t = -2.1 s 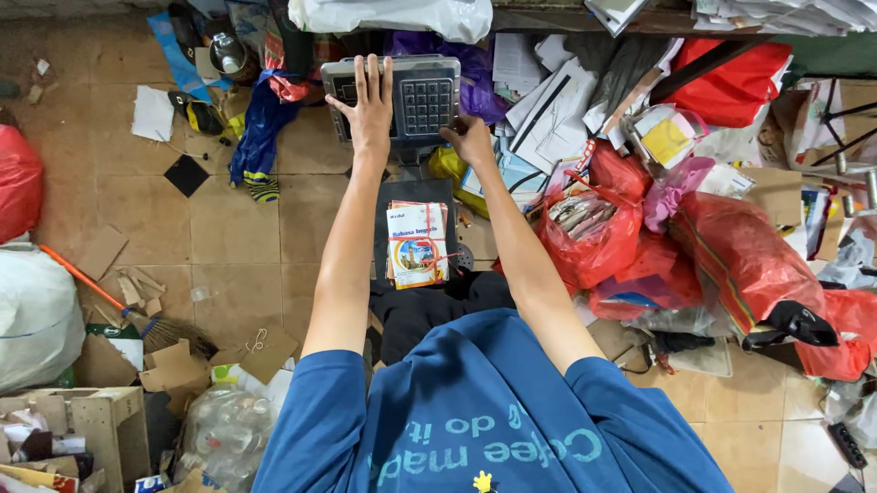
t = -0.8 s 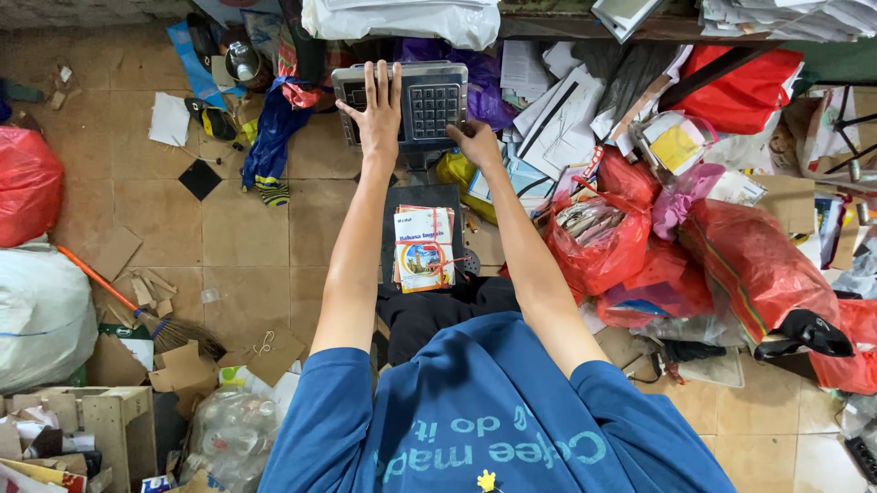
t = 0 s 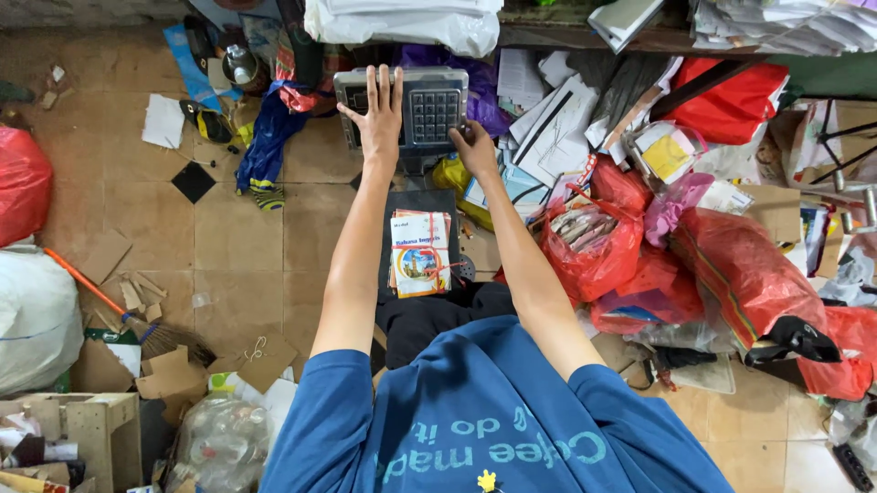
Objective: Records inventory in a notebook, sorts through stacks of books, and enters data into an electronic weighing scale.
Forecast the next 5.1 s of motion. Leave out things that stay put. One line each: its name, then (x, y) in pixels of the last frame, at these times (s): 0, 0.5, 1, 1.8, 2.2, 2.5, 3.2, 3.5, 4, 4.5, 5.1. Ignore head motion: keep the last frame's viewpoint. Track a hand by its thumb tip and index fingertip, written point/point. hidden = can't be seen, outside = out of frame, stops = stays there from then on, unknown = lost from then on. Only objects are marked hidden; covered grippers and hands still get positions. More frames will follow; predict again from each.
left hand: (380, 115)/(398, 68) (383, 116)/(400, 71) (385, 116)/(400, 70) (383, 116)/(400, 71) (386, 120)/(407, 73) (385, 123)/(407, 75) (381, 129)/(401, 81) (381, 137)/(400, 86) (379, 135)/(397, 85) stops
right hand: (451, 133)/(459, 125) (454, 127)/(460, 132) (452, 125)/(461, 126) (445, 165)/(458, 133) (425, 160)/(448, 121) (427, 154)/(450, 117) (426, 150)/(435, 110) (418, 159)/(429, 115) (416, 162)/(426, 116) (421, 159)/(431, 111) (430, 156)/(437, 111)

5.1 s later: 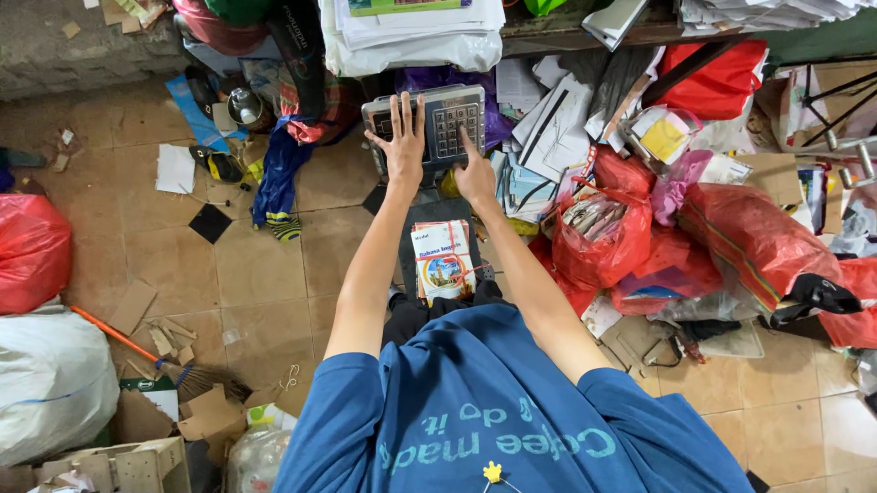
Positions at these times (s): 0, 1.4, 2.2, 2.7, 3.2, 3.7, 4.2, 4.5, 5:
bundle of textbooks tied with red string: (443, 260) (443, 260) (443, 260) (443, 260) (443, 260) (443, 260) (443, 260) (452, 283) (461, 292)
left hand: (403, 145)/(420, 95) (398, 145)/(419, 95) (398, 141)/(434, 102) (397, 143)/(430, 103) (435, 229)/(427, 196) (381, 358)/(371, 358) (460, 338)/(450, 333) (454, 333)/(430, 318) (464, 330)/(436, 327)
right hand: (458, 166)/(463, 122) (448, 173)/(454, 124) (448, 160)/(452, 110) (454, 149)/(460, 103) (466, 226)/(475, 198) (500, 286)/(503, 263) (492, 305)/(485, 293) (475, 288)/(476, 264) (478, 295)/(482, 285)

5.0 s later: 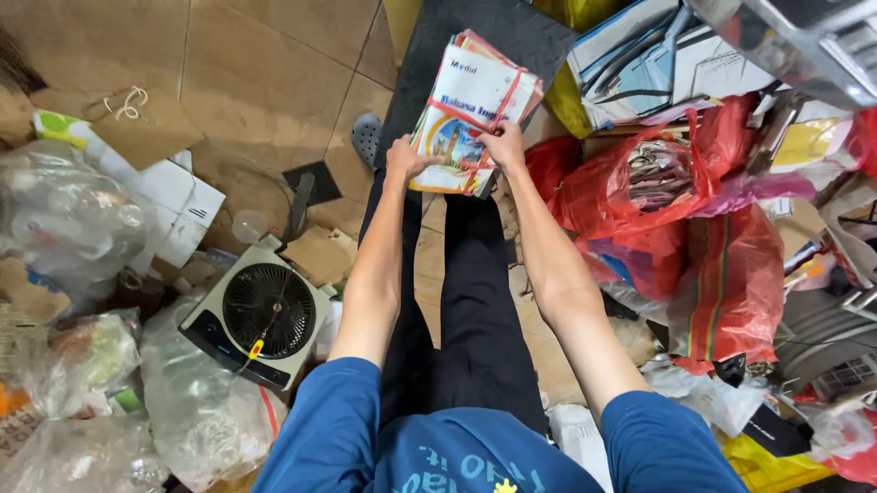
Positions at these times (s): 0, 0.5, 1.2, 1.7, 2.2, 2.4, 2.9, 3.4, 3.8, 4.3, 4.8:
bundle of textbooks tied with red string: (470, 115) (449, 182) (555, 260) (682, 282) (832, 218) outside outside outside outside outside hidden
left hand: (440, 160)/(406, 132) (413, 197)/(394, 192) (528, 220)/(530, 199) (691, 273)/(696, 236) (872, 189)/outside outside outside outside outside outside unknown
right hand: (483, 131)/(495, 123) (460, 183)/(465, 181) (559, 255)/(561, 256) (657, 275)/(670, 271) (801, 234)/(818, 238) outside outside outside outside outside unknown

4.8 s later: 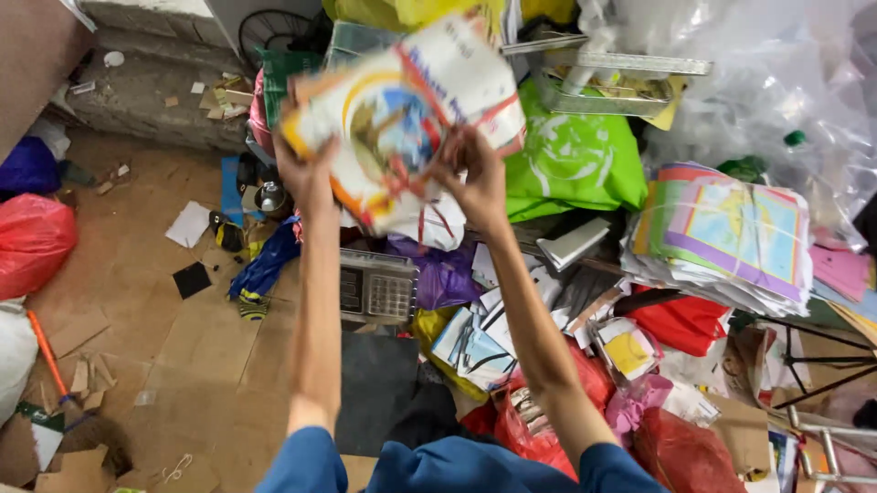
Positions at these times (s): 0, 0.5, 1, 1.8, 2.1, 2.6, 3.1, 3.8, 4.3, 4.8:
bundle of textbooks tied with red string: (401, 126) (404, 40) (400, 47) (472, 83) (472, 83) (472, 83) (472, 83) (472, 83) (472, 83) hidden
black-covered notebook: (573, 244) (573, 244) (573, 244) (573, 244) (573, 244) (573, 244) (573, 244) (615, 257) (600, 321) (582, 340)
left hand: (338, 132)/(287, 100) (392, 38)/(374, 9) (391, 49)/(372, 15) (652, 284)/(654, 257) (701, 283)/(709, 251) (680, 271)/(715, 257) (687, 271)/(708, 246) (597, 278)/(613, 255) (581, 366)/(591, 336) (601, 406)/(577, 360)
right hand: (431, 166)/(447, 129) (405, 44)/(412, 28) (470, 220)/(481, 203) (736, 241)/(759, 225) (745, 224)/(750, 217) (735, 226)/(757, 228) (745, 227)/(770, 227) (728, 287)/(747, 277) (596, 325)/(580, 324) (598, 346)/(559, 338)

